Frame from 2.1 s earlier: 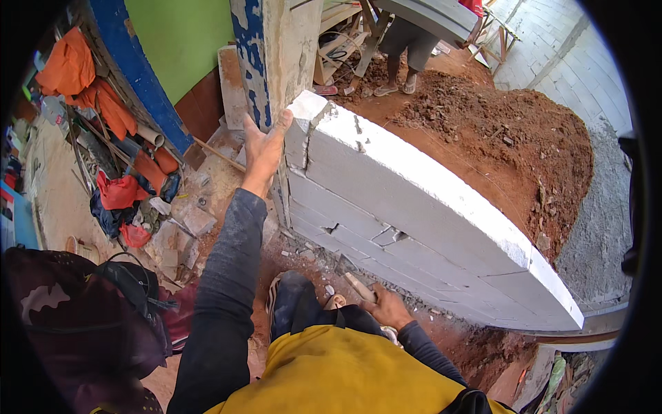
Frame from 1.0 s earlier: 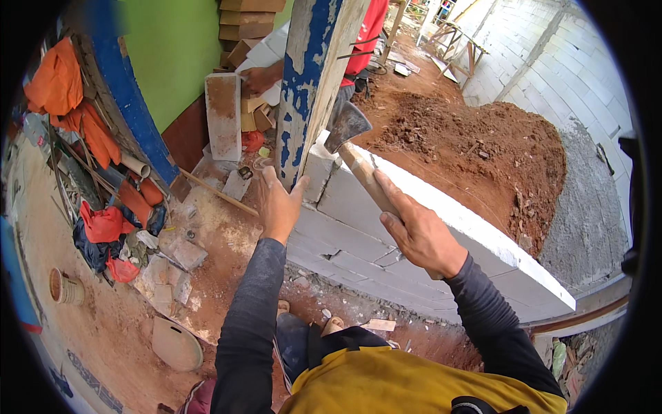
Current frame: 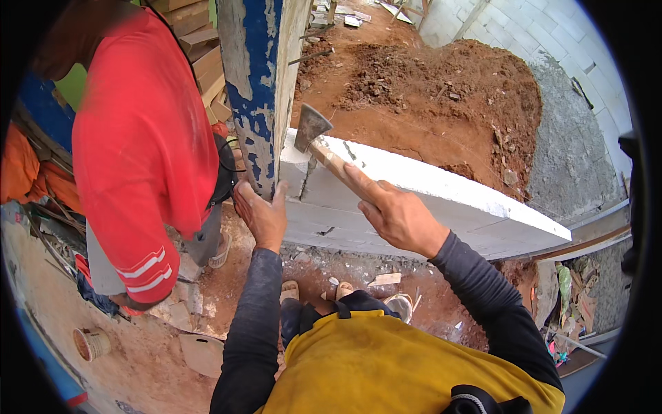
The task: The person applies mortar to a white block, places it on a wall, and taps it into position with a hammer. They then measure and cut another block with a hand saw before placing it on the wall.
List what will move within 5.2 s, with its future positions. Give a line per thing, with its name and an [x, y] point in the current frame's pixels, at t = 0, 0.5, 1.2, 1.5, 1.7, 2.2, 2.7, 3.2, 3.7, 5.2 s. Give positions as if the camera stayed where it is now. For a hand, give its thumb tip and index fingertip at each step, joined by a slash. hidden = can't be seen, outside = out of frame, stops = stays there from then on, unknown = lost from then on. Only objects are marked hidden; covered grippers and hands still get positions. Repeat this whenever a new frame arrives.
hatchet with wooden handle: [336, 164] [339, 139] [339, 155] [339, 158] [340, 155] [341, 141] [332, 161] [338, 160] [407, 176] [357, 122]
left hand: [283, 185]/[249, 178] [284, 186]/[252, 183] [284, 186]/[250, 184] [285, 187]/[252, 185] [286, 187]/[252, 184] [288, 187]/[253, 181] [289, 186]/[253, 179] [280, 191]/[244, 182] [272, 167]/[236, 168] [249, 193]/[236, 201]
right hand: [367, 202]/[360, 155] [366, 196]/[360, 146] [374, 192]/[363, 145] [374, 198]/[360, 153] [375, 195]/[364, 148] [370, 193]/[359, 146] [364, 205]/[352, 160] [372, 205]/[365, 158] [452, 215]/[429, 182] [389, 117]/[380, 145]

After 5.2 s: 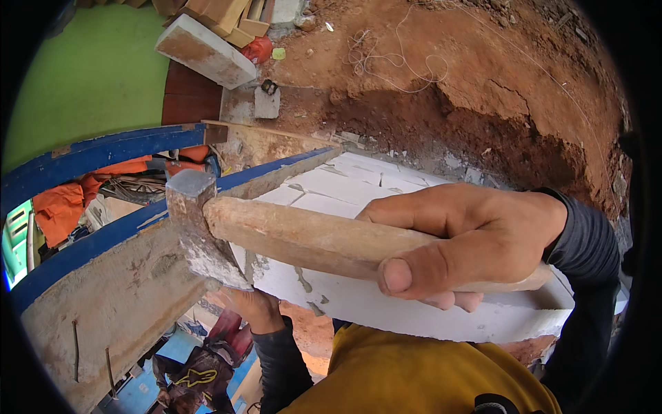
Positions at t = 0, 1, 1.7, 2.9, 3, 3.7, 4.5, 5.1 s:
hatchet with wooden handle: [300, 238] [365, 197] [450, 196] [267, 300] [265, 295] [326, 289] [409, 313] [332, 292]
left hand: [209, 268]/[218, 241] [201, 259]/[215, 234] [201, 256]/[214, 230] [270, 224]/[213, 209] [271, 222]/[213, 207] [223, 274]/[161, 230] [214, 246]/[178, 220] [221, 243]/[188, 213]
right hand: [382, 254]/[372, 259] [400, 219]/[401, 215] [463, 207]/[472, 203] [303, 334]/[290, 314] [300, 330]/[285, 308] [338, 322]/[357, 300] [405, 369]/[417, 311] [353, 315]/[356, 287]

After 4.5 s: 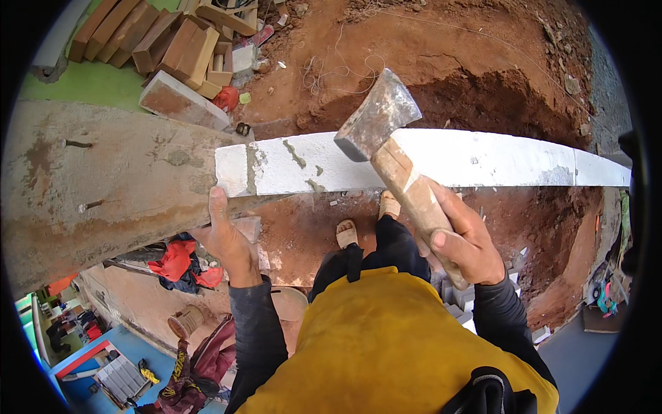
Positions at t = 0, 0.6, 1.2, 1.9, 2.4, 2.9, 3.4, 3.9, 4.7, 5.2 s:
hatchet with wooden handle: [401, 178] [337, 241] [374, 260] [311, 107] [298, 137] [276, 89] [271, 105] [287, 93] [509, 287] [414, 305]
left hand: [217, 192]/[184, 187] [223, 191]/[192, 184] [222, 200]/[197, 191] [213, 219]/[215, 208] [211, 220]/[214, 210] [230, 200]/[213, 194] [231, 182]/[196, 185] [227, 179]/[192, 184] [350, 390]/outside [318, 235]/[317, 235]
right hand: [432, 238]/[413, 187] [366, 257]/[360, 230] [427, 291]/[401, 253] [347, 108]/[333, 106] [330, 138]/[317, 133] [341, 102]/[299, 69] [323, 113]/[299, 86] [354, 108]/[340, 70] [492, 318]/[490, 287] [401, 315]/[403, 315]

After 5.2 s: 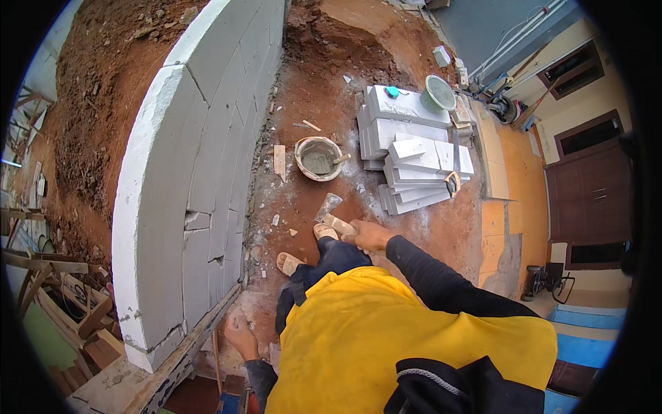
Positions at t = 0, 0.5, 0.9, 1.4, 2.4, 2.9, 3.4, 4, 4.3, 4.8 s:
hatchet with wooden handle: [337, 223] [364, 192] [290, 172] [261, 164] [316, 144] [327, 71] [262, 194] [179, 271] [184, 285] [154, 319]
metal nail: hidden hidden hidden hidden hidden hidden [258, 232] [139, 374] [144, 371] [145, 360]
left hand: [239, 311]/[242, 311] [254, 256]/[245, 250] [277, 151]/[282, 159] [269, 174]/[256, 175] [326, 143]/[308, 145] [350, 74]/[325, 69] [253, 226]/[251, 219] [141, 375]/[139, 376] [142, 364]/[140, 365] [151, 361]/[139, 359]
right hand: [343, 238]/[352, 233] [364, 205]/[365, 204] [344, 126]/[337, 124] [421, 108]/[423, 106] [433, 100]/[434, 104] [335, 91]/[330, 101] [262, 216]/[278, 222] [211, 260]/[201, 271] [226, 264]/[206, 276] [193, 309]/[172, 301]

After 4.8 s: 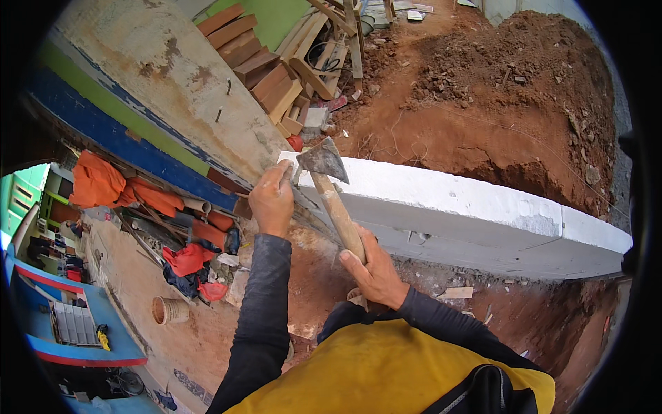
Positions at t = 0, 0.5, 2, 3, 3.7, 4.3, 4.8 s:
hatchet with wooden handle: [333, 202] [319, 201] [339, 205] [318, 204] [318, 204] [323, 199] [301, 204]
left hand: [285, 176]/[286, 163] [286, 177]/[289, 161] [281, 200]/[284, 179] [278, 207]/[288, 178] stops
right hand: [345, 255]/[351, 224] [324, 247]/[330, 236] [325, 245]/[327, 237] [301, 238]/[303, 237] [296, 235]/[301, 236] [306, 231]/[308, 232] [294, 231]/[296, 238]

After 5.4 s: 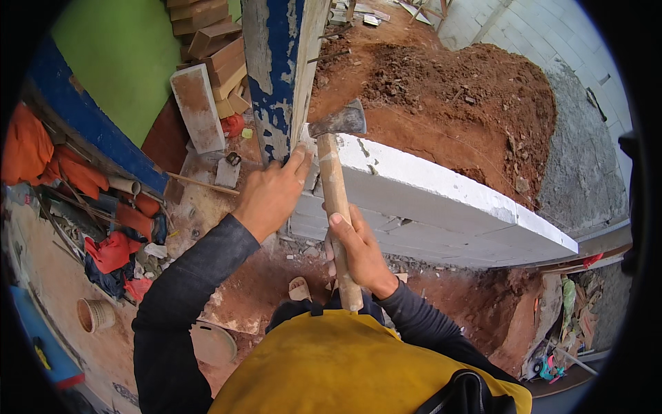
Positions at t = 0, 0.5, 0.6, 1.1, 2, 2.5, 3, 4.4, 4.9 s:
hatchet with wooden handle: [333, 181] [353, 170] [355, 158] [351, 159] [392, 343] [388, 336] [389, 326] stops
small white block offcut: hidden hidden hidden hidden [409, 390] [409, 390] [409, 390] [418, 367] [408, 358]
left hand: [283, 186]/[303, 155] [289, 186]/[305, 157] [289, 187]/[305, 158] [287, 187]/[305, 155] [249, 297]/[249, 292] [346, 303]/[344, 295] [353, 328]/[357, 323] [434, 364]/[420, 361] [391, 359]/[381, 355]
right hand: [335, 214]/[327, 213] [368, 205]/[374, 165] [370, 202]/[376, 163] [368, 201]/[372, 157] [386, 356]/[389, 358] [389, 336]/[385, 336] [366, 354]/[362, 350] outside/[392, 413] outside

